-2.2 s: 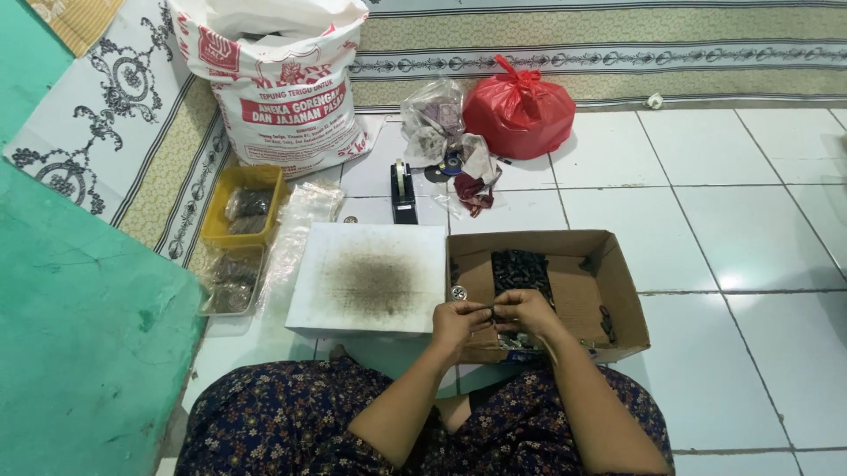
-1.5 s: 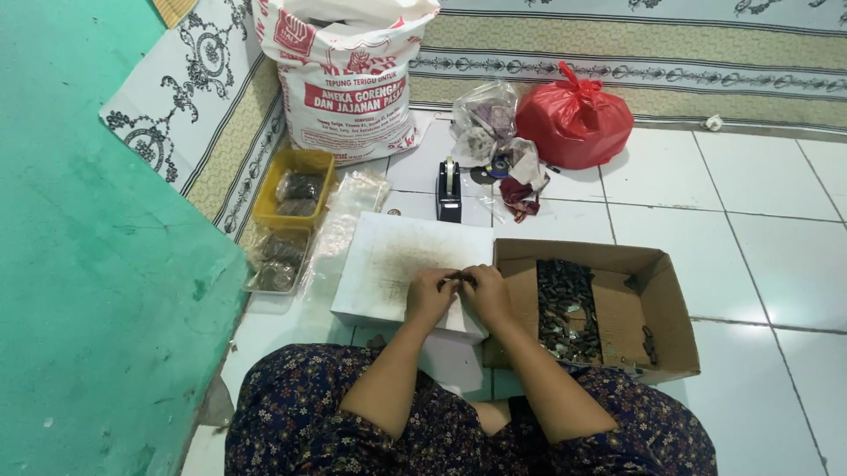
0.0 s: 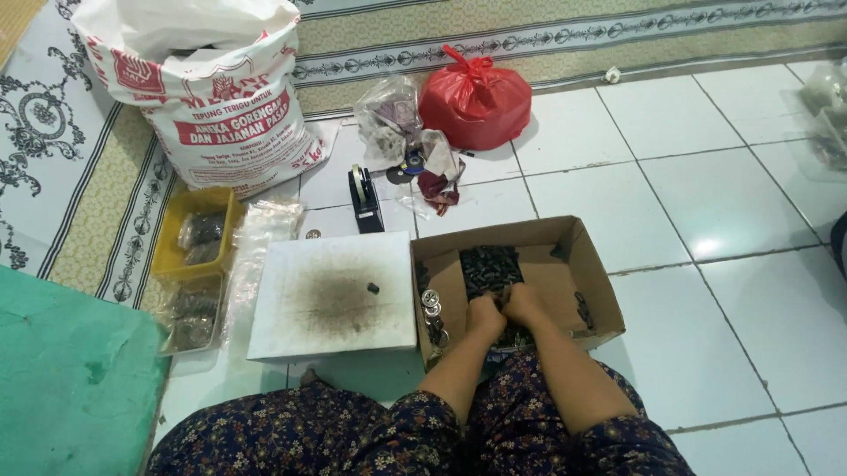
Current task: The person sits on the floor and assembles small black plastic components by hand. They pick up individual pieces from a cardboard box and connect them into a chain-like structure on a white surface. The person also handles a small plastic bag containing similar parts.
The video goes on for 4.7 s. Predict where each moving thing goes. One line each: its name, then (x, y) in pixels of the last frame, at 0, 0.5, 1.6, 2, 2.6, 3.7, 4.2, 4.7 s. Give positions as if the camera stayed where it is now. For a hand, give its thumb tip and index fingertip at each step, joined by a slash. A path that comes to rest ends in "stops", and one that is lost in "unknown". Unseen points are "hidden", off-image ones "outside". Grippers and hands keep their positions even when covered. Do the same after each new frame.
small black plastic piece: hidden (506, 290) (498, 297) (498, 286) (484, 303) stops
left hand: (497, 316)/(494, 302) (504, 306)/(498, 289) (488, 304)/(493, 295) (496, 295)/(496, 286) (487, 307)/(483, 301) stops
right hand: (503, 311)/(506, 304) (510, 292)/(512, 284) (506, 305)/(505, 297) (503, 289)/(506, 282) (532, 270)/(532, 269) (490, 306)/(487, 293) (496, 320)/(490, 307) (492, 315)/(488, 304)

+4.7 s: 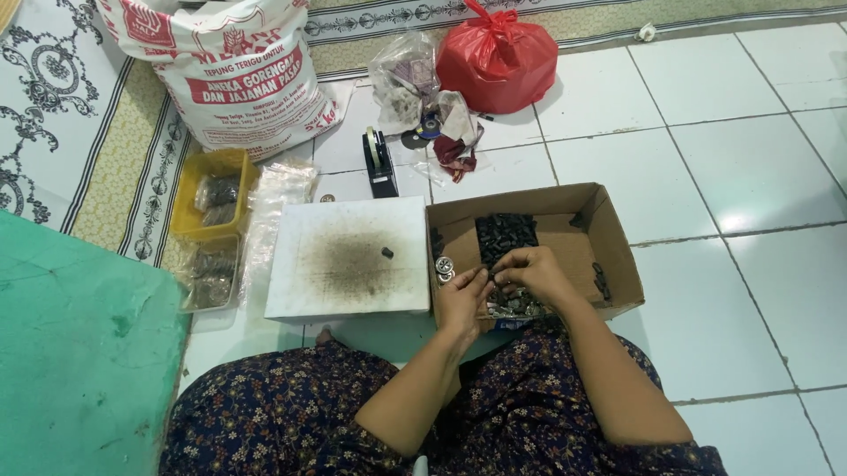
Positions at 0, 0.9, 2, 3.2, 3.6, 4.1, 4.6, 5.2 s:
small black plastic piece: (388, 251) (388, 251) hidden (377, 220) (381, 220) (374, 220) stops
small black plastic piece: (490, 272) (406, 299) (370, 219) (378, 224) stops
left hand: (488, 271)/(484, 267) (408, 301)/(405, 294) (367, 215)/(368, 210) (378, 227)/(381, 215) (378, 228)/(381, 212) (464, 242)/(469, 230) (489, 257)/(487, 261) (489, 249)/(483, 243)
right hand: (496, 279)/(492, 268) (408, 300)/(407, 293) (384, 229)/(376, 219) (386, 234)/(386, 216) (437, 221)/(439, 197) (515, 259)/(513, 252) (509, 258)/(506, 249) (493, 244)/(493, 241)

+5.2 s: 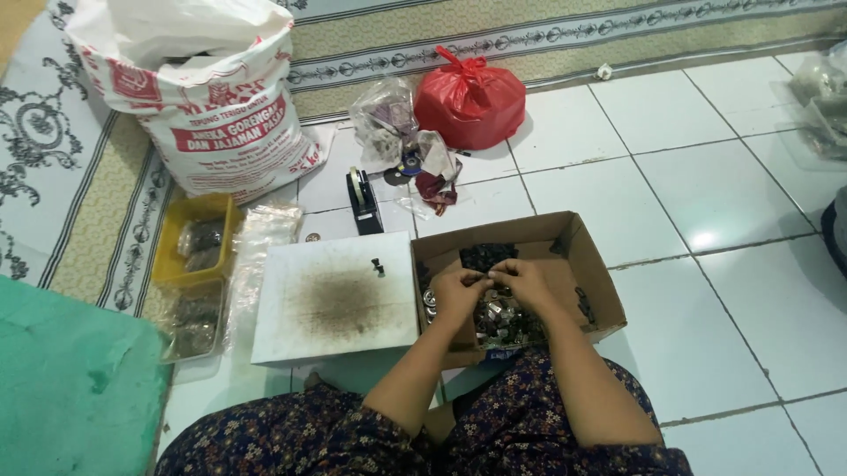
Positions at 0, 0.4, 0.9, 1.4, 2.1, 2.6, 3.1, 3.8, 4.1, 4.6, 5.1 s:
small black plastic piece: (487, 276) (475, 288) (432, 311) (394, 317) (399, 324) (412, 325) (406, 316) (384, 270) (387, 269) (380, 274) (380, 274)
left hand: (488, 282)/(481, 276) (475, 293)/(470, 290) (436, 313)/(435, 309) (388, 317)/(395, 315) (398, 319)/(405, 320) (408, 324)/(411, 322) (404, 316)/(405, 314) (385, 294)/(386, 282) (386, 291)/(388, 279) (438, 299)/(442, 288) (491, 314)/(492, 312)
right hand: (491, 276)/(491, 273) (478, 284)/(476, 281) (491, 272)/(492, 267) (404, 311)/(405, 297) (402, 326)/(395, 319) (413, 331)/(408, 319) (407, 322)/(404, 313) (394, 268)/(393, 264) (400, 268)/(397, 262) (512, 267)/(511, 258) (510, 317)/(502, 311)

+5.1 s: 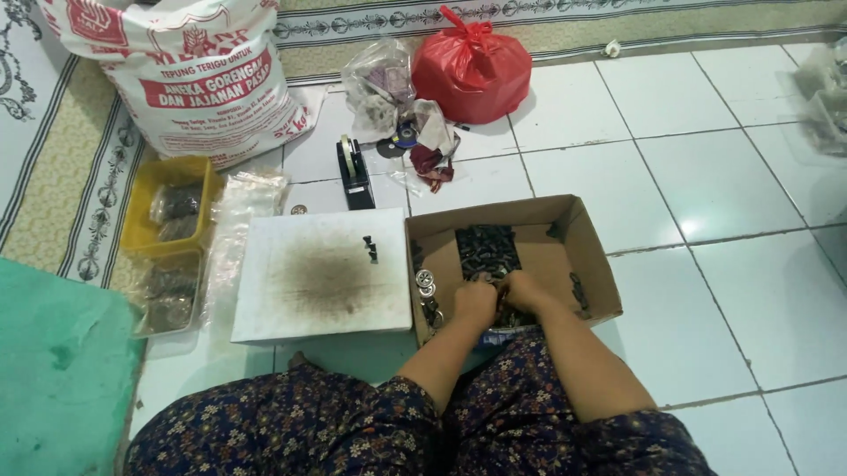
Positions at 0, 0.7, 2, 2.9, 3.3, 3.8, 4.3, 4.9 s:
small black plastic piece: hidden hidden (367, 295) (370, 290) (383, 298) (396, 302) (376, 281) (373, 266)
left hand: (486, 301)/(486, 298) (486, 286)/(492, 283) (380, 303)/(370, 290) (374, 297)/(370, 287) (384, 307)/(382, 296) (396, 310)/(391, 300) (374, 287)/(372, 279) (372, 290)/(370, 273)
right hand: (504, 303)/(496, 296) (500, 289)/(502, 282) (437, 261)/(447, 247) (380, 288)/(371, 280) (388, 304)/(381, 293) (401, 310)/(398, 297) (376, 290)/(378, 276) (385, 266)/(383, 259)

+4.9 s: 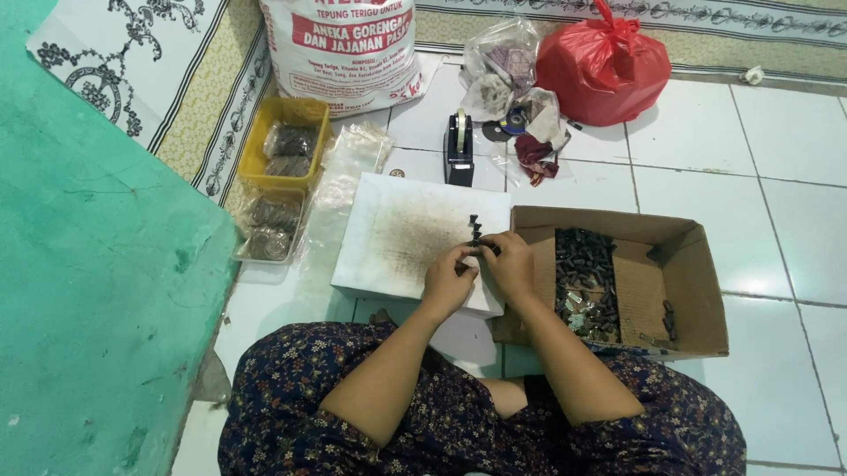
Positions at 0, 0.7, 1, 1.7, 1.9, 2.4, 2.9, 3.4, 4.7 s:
small black plastic piece: hidden hidden hidden hidden (576, 281) (570, 278) (563, 284) (508, 270) (487, 290)
left hand: (476, 268)/(476, 251) (545, 293)/(544, 283) (559, 308)/(562, 306) (570, 304)/(572, 291) (573, 295)/(582, 278) (574, 288)/(574, 279) (577, 299)/(566, 287) (526, 282)/(514, 269) (487, 293)/(483, 285)
right hand: (483, 248)/(482, 241) (588, 294)/(592, 285) (559, 306)/(562, 303) (571, 296)/(577, 287) (583, 285)/(583, 280) (579, 280)/(581, 279) (577, 284)/(575, 280) (582, 273)/(591, 255) (498, 295)/(491, 282)

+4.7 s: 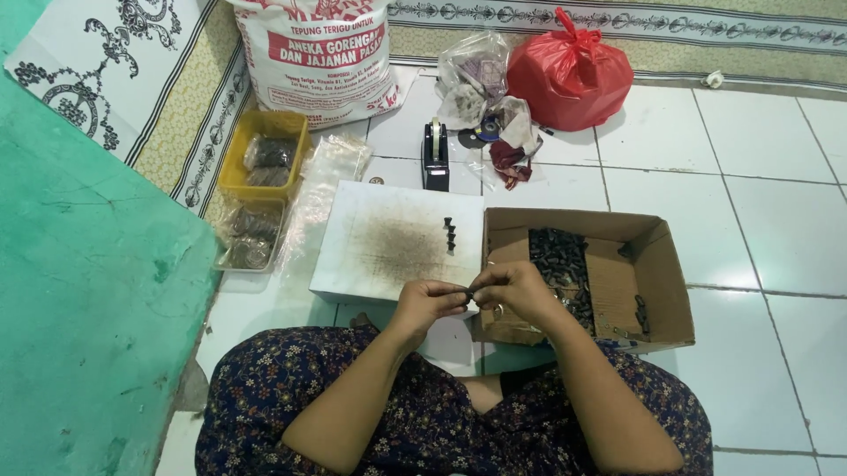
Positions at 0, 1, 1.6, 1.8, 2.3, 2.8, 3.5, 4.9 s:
small black plastic piece: (468, 294) (459, 270) (459, 253) stops
left hand: (468, 296)/(464, 289) (458, 273)/(453, 266) (456, 265)/(454, 251) (456, 267)/(455, 255) (460, 273)/(461, 266) (548, 313)/(552, 313) (543, 316)/(547, 312) (474, 305)/(473, 299)
right hand: (478, 297)/(471, 285) (460, 278)/(462, 268) (467, 258)/(464, 249) (467, 258)/(464, 251) (520, 257)/(521, 246) (555, 300)/(555, 293) (564, 308)/(556, 307) (530, 272)/(524, 269)

